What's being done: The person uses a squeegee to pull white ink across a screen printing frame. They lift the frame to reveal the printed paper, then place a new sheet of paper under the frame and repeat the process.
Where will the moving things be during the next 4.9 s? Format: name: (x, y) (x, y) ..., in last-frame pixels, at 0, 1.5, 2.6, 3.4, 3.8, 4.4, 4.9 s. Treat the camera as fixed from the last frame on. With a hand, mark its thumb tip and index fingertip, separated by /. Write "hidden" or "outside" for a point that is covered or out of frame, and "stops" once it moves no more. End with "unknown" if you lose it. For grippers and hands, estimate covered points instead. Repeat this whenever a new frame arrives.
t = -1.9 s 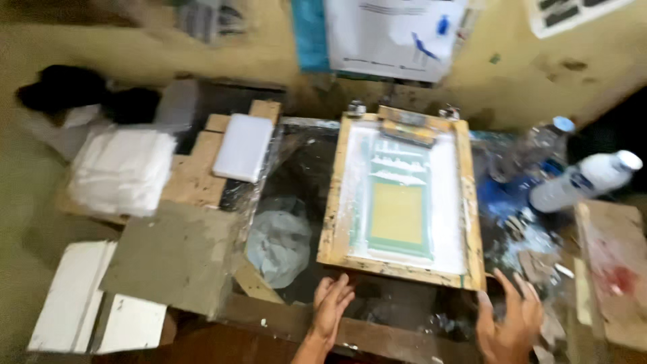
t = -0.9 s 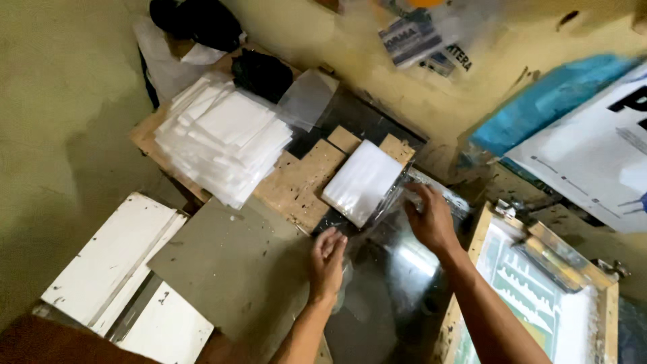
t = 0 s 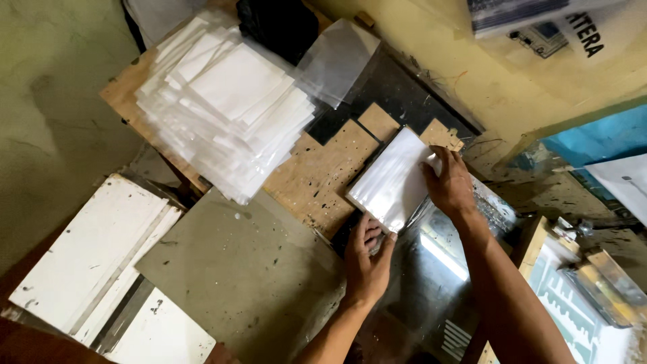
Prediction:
wooden screen printing frame: (576, 308) (576, 308) (576, 308) (576, 308) (545, 345) outside outside
translucent white sheet: (392, 180) (364, 277) outside outside outside outside outside
left hand: (393, 242)/(371, 217) (342, 321)/(342, 314) outside outside outside outside outside/(502, 354)
right hand: (426, 169)/(434, 151) (409, 321)/(421, 296) outside outside outside outside outside

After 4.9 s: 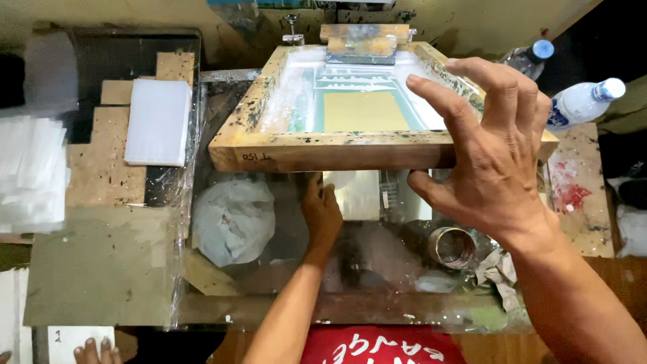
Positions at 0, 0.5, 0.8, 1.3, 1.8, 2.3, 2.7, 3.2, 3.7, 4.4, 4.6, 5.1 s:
wooden screen printing frame: (376, 106) (373, 108) (373, 108) (372, 107) (370, 110) (373, 110) (373, 108) (359, 129) (362, 146) (361, 158) (362, 160) (365, 163)
wooden squeegee: (364, 42) (364, 42) (364, 42) (364, 42) (364, 42) (364, 42) (364, 42) (364, 42) (364, 42) (364, 42) (364, 42) (357, 65)
translucent white sheet: (352, 195) (358, 197) (359, 198) (357, 197) (353, 198) (349, 196) (354, 197) (377, 194) hidden hidden hidden hidden
left hand: (329, 193)/(324, 178) (336, 190)/(330, 182) (339, 188)/(331, 179) (359, 220)/(331, 187) (353, 226)/(323, 192) (346, 224)/(319, 188) (350, 226)/(323, 195) (319, 245)/(292, 224) (305, 262)/(292, 248) (317, 265)/(302, 273) (320, 260)/(310, 263) (324, 257)/(306, 245)
right hand: (422, 172)/(418, 86) (427, 169)/(415, 81) (428, 166)/(415, 85) (428, 165)/(416, 87) (427, 167)/(419, 84) (425, 164)/(426, 89) (421, 161)/(422, 82) (418, 187)/(406, 123) (433, 268)/(466, 239) (431, 163)/(442, 129) (384, 94)/(384, 58) (370, 77)/(365, 56)

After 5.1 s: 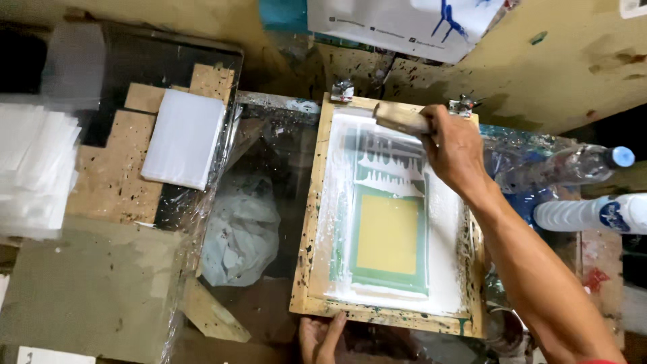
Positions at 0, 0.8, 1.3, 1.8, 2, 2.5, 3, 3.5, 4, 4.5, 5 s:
wooden squeegee: (409, 121) (379, 142) (372, 122) (373, 169) (417, 148) (410, 148) (395, 169) (383, 288) (384, 216) (382, 262) (377, 259)
left hand: (343, 320)/(322, 298) (342, 321)/(321, 303) (344, 323)/(319, 298) (343, 324)/(327, 319) (342, 322)/(326, 321) (340, 321)/(324, 327) (338, 326)/(324, 325) (333, 328)/(319, 342) (336, 327)/(325, 340) (336, 323)/(330, 317) (337, 319)/(325, 324)
right hand: (424, 139)/(425, 119) (393, 149)/(384, 141) (382, 135)/(375, 121) (391, 174)/(380, 165) (428, 161)/(420, 148) (424, 160)/(416, 149) (415, 186)/(404, 170) (406, 300)/(394, 281) (397, 224)/(394, 213) (403, 280)/(393, 250) (407, 278)/(378, 246)

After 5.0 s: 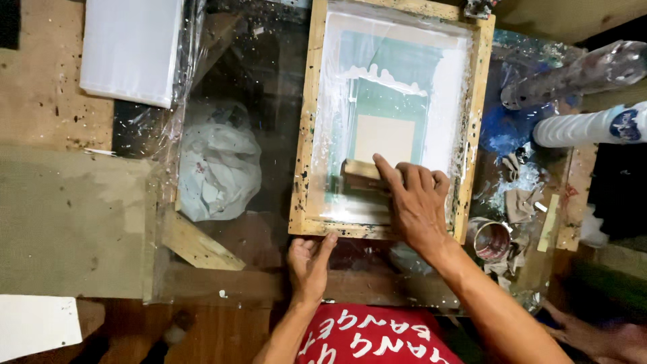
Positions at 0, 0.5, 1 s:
wooden squeegee: (380, 177) (388, 111) (384, 165)
right hand: (409, 195)/(380, 163) (398, 135)/(393, 100) (394, 184)/(384, 154)

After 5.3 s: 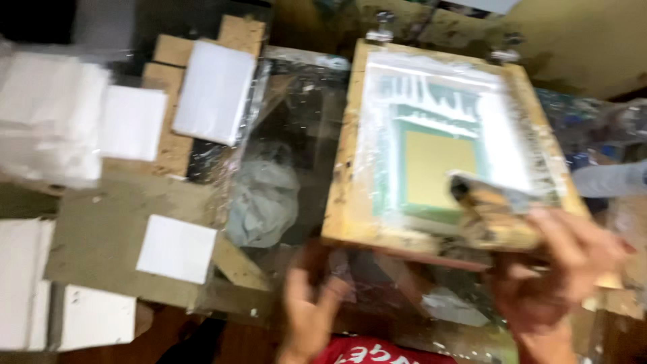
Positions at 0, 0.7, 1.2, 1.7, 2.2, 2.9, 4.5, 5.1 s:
wooden screen printing frame: (450, 157) (423, 169) (420, 166) (420, 168) (416, 169) (418, 170) (451, 152) (475, 118)
wooden squeegee: (500, 214) (420, 123) (409, 244) (403, 237) (402, 229) (409, 171) (536, 182) (611, 72)
left hand: (331, 290)/(305, 261) (375, 299)/(355, 280) (372, 293)/(353, 291) (368, 275)/(358, 279) (367, 276)/(359, 281) (369, 277)/(360, 282) (392, 258)/(397, 252) (382, 164)/(379, 176)
right hand: (517, 242)/(541, 217) (444, 143)/(425, 121) (416, 263)/(417, 236) (408, 261)/(406, 227) (422, 249)/(405, 219) (422, 182)/(411, 160) (560, 203)/(566, 188) (627, 171)/(623, 102)

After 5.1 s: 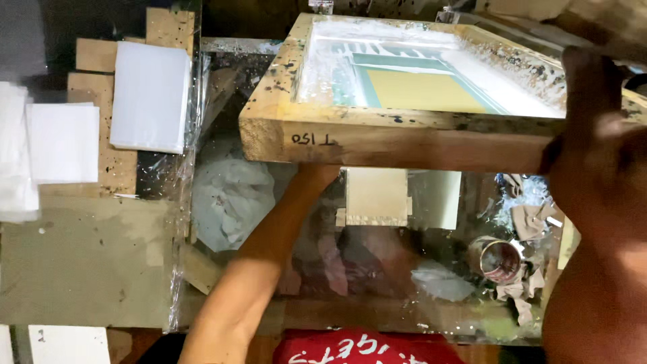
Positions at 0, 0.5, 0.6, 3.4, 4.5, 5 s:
wooden screen printing frame: (430, 93) (429, 98) (433, 99) hidden (430, 111) (425, 125)
wooden squeegee: (566, 25) (560, 33) (565, 37) hidden (563, 75) (525, 129)
translucent white sheet: (376, 197) (376, 197) (376, 197) (386, 205) (389, 215) hidden
left hand: (348, 148)/(347, 161) (319, 138)/(304, 150) (316, 132)/(317, 140) (381, 234)/(372, 201) (371, 228)/(373, 208) (383, 251)/(371, 232)

